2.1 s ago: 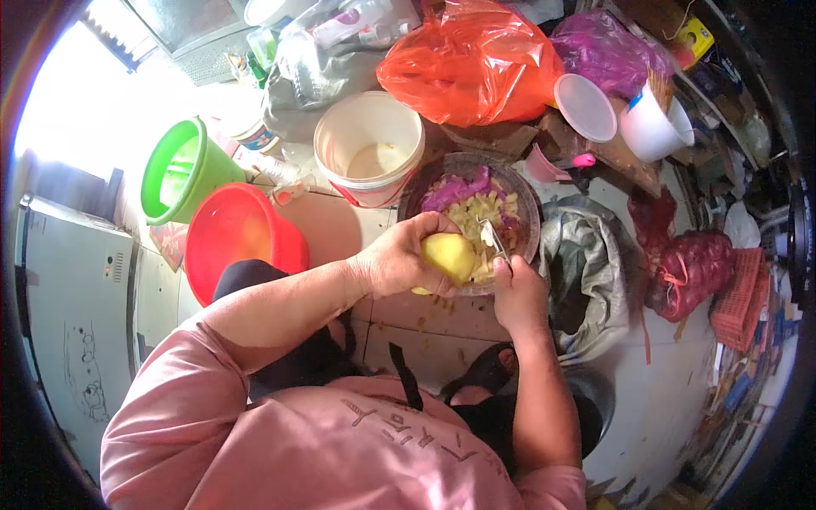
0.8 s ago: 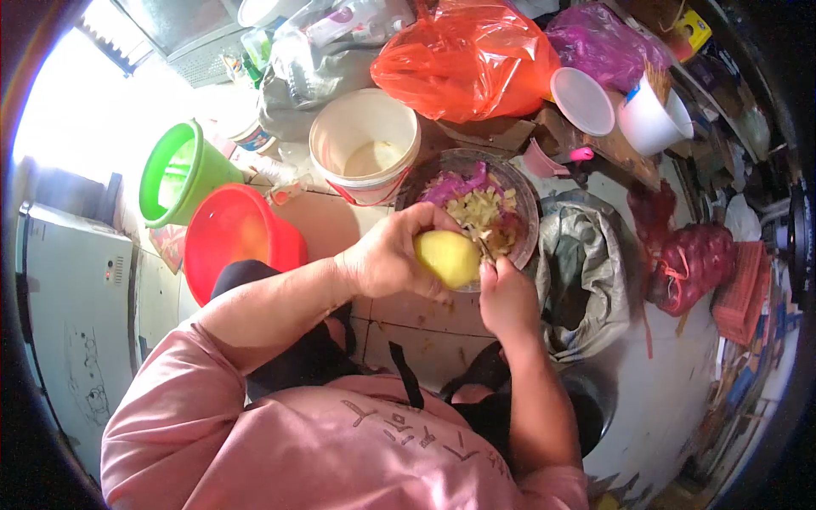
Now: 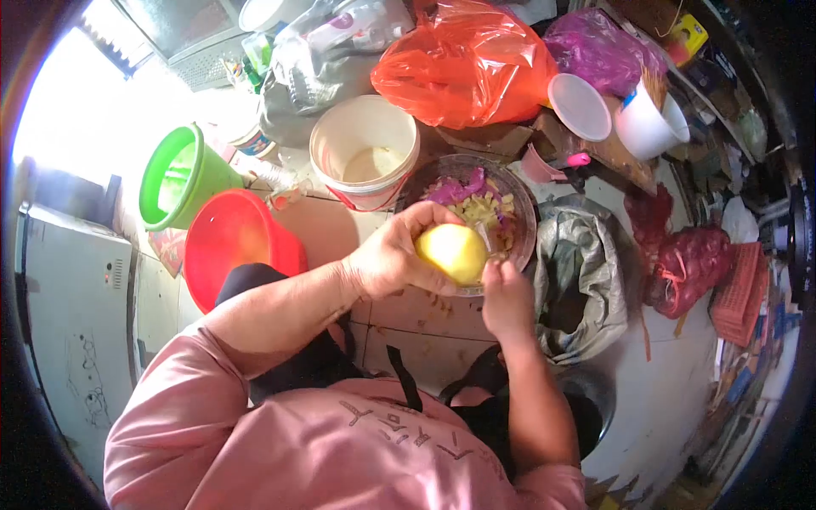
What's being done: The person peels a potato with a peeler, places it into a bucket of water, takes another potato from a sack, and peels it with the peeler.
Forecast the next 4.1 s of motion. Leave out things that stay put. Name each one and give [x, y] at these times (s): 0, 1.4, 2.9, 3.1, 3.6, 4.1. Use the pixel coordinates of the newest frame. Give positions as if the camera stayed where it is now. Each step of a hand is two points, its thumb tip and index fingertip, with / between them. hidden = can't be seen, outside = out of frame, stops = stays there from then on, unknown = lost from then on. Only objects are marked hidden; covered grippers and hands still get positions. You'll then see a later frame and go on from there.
large peeled potato: [451, 252] [459, 276] [440, 249] [437, 244] [449, 261] [437, 250]
metal peeler: [486, 242] [480, 251] [485, 234] [465, 244] [477, 252] [467, 247]
left hand: [454, 293]/[461, 229] [453, 314]/[474, 248] [451, 287]/[451, 233] [446, 280]/[433, 235] [448, 297]/[452, 243] [443, 288]/[449, 242]
right hand: [490, 262]/[493, 273] [483, 266]/[485, 280] [486, 256]/[487, 264] [473, 265]/[480, 273] [485, 267]/[491, 278] [472, 271]/[482, 280]

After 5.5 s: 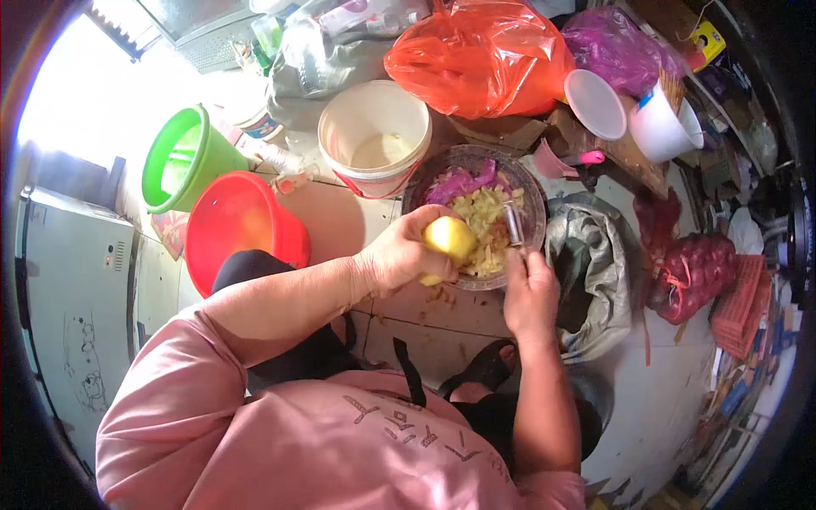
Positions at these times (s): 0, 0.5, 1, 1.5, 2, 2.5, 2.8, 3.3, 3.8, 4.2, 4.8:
metal peeler: [514, 228] [524, 230] [475, 242] [480, 236] [497, 232] [504, 234] [493, 235] [502, 236] [509, 224] [494, 237] [503, 231]
left hand: [451, 278]/[463, 231] [452, 289]/[474, 237] [461, 275]/[465, 227] [456, 264]/[462, 211] [464, 268]/[468, 210] [457, 280]/[466, 223] [458, 260]/[465, 217] [459, 232]/[469, 211] [457, 236]/[474, 213] [452, 221]/[475, 220] [463, 249]/[473, 218]
right hand: [513, 250]/[513, 262] [525, 252]/[527, 266] [482, 266]/[488, 274] [483, 263]/[489, 267] [496, 257]/[502, 266] [504, 259]/[509, 270] [495, 263]/[501, 269] [501, 258]/[507, 267] [507, 249]/[507, 261] [491, 259]/[500, 267] [499, 256]/[505, 259]

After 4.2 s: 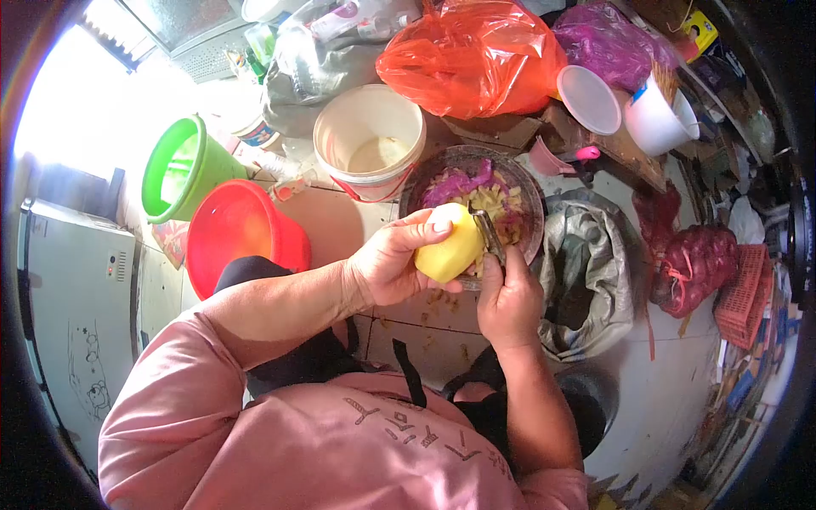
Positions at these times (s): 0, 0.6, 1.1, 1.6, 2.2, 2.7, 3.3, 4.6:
large peeled potato: [450, 242] [449, 242] [448, 249] [451, 245] [451, 244] [428, 249] [228, 263] hidden
metal peeler: [488, 236] [497, 230] [480, 236] [498, 233] [499, 241] [524, 215] [468, 248] [558, 297]
left hand: [444, 221]/[468, 219] [456, 248]/[466, 218] [465, 263]/[464, 231] [459, 278]/[462, 224] [454, 289]/[459, 219] [431, 281]/[445, 216] [236, 269]/[224, 255] [255, 407]/[289, 410]
right hand: [486, 258]/[495, 265] [494, 254]/[500, 258] [489, 260]/[500, 266] [498, 253]/[502, 264] [500, 262]/[504, 276] [492, 258]/[492, 257] [462, 287]/[466, 282] [559, 311]/[565, 315]

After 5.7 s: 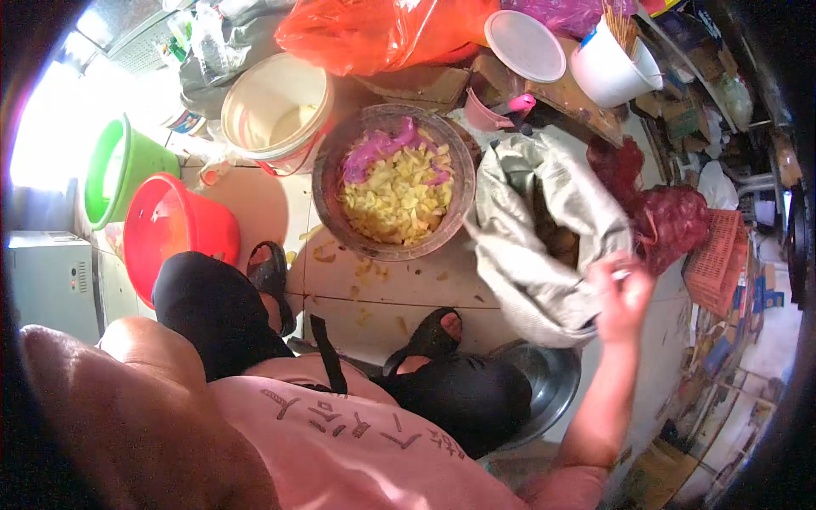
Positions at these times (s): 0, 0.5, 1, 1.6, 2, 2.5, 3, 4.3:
metal peeler: [620, 273] [529, 268] [607, 228] hidden hidden hidden [546, 244] [551, 303]
gray-green woven sack: [546, 242] [529, 243] [552, 237] [530, 245] [527, 255] [526, 249] [527, 243] [529, 244]
left hand: [275, 339]/[283, 328] [258, 330]/[259, 319] [244, 316]/[242, 306] [267, 330]/[269, 323] [268, 328]/[268, 325] [278, 326]/[273, 324] [299, 335]/[290, 329] outside
right hand: [597, 266]/[600, 266] [527, 287]/[527, 289] [602, 240]/[604, 239] [534, 294]/[536, 282] [527, 312]/[529, 311] [521, 297]/[520, 289] [558, 256]/[558, 238] [533, 318]/[559, 297]

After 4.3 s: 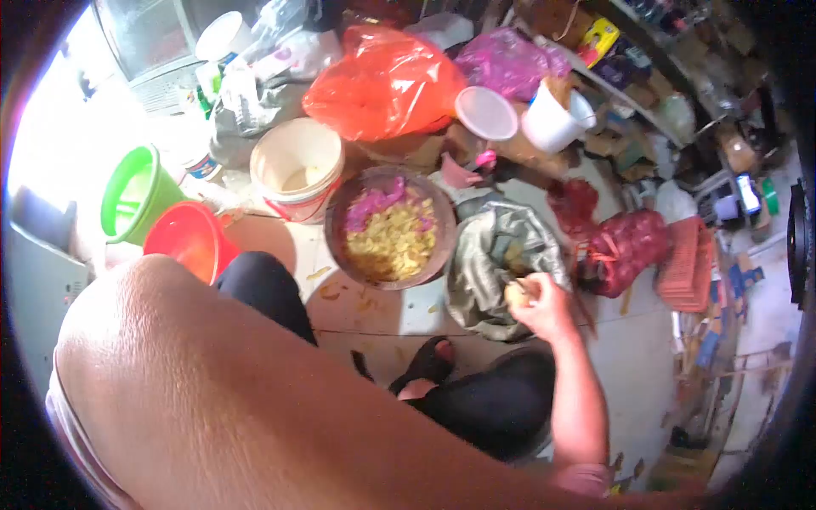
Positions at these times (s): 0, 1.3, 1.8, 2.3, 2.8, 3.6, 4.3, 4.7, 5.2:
metal peeler: [523, 286] [388, 203] [409, 214] [399, 217] [376, 216] [414, 213] [403, 203] [401, 206] [488, 191]
smaller potato: [516, 295] [399, 212] [404, 245] [401, 247] [396, 246] [402, 241] [450, 191] [491, 230] [500, 248]
left hand: outside/[469, 454] [372, 227]/[370, 188] [359, 269]/[372, 221] [363, 266]/[363, 218] [355, 270]/[355, 223] [364, 244]/[375, 209] [367, 220]/[366, 206] [375, 232]/[375, 200] [395, 240]/[401, 203]
right hand: [511, 298]/[528, 282] [399, 227]/[401, 216] [423, 226]/[423, 217] [411, 228]/[414, 219] [396, 230]/[397, 216] [425, 221]/[428, 216] [415, 215]/[417, 207] [408, 220]/[409, 216] [492, 209]/[492, 216]

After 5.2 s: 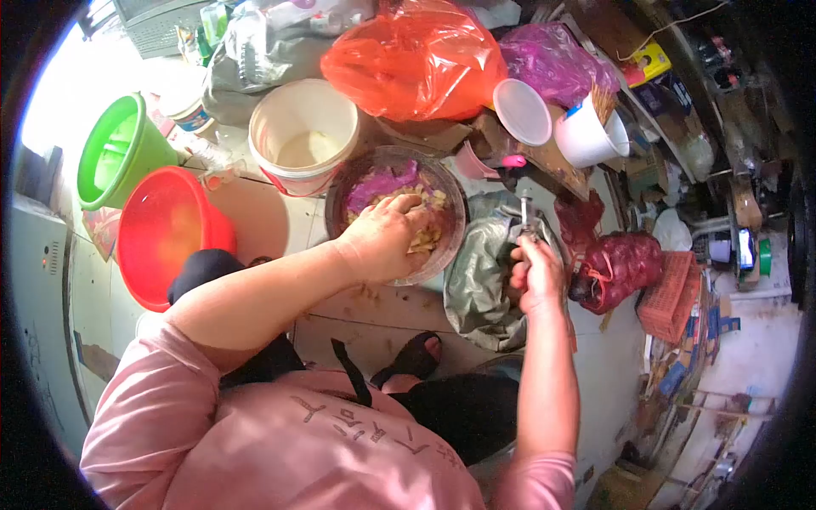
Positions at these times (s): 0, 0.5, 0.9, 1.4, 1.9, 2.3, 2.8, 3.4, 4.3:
metal peeler: [524, 215] [523, 269] [529, 272] [536, 275] [455, 220] [397, 208] [409, 222] [388, 221] [429, 216]
smaller potato: [506, 255] [511, 275] [515, 275] [520, 276] [413, 220] [352, 202] [374, 224] stops
left hand: [419, 260]/[429, 215] [389, 278]/[405, 238] [394, 271]/[406, 239] [408, 280]/[419, 238] [400, 202]/[411, 182] [362, 210]/[375, 176] [387, 264]/[395, 211] [387, 263]/[384, 207] [365, 258]/[368, 210]
right hand: [524, 237]/[522, 243] [521, 282]/[522, 289] [505, 286]/[511, 273] [516, 285]/[531, 276] [422, 255]/[436, 220] [400, 240]/[397, 228] [422, 233]/[421, 217] [407, 244]/[411, 225] [439, 236]/[438, 230]

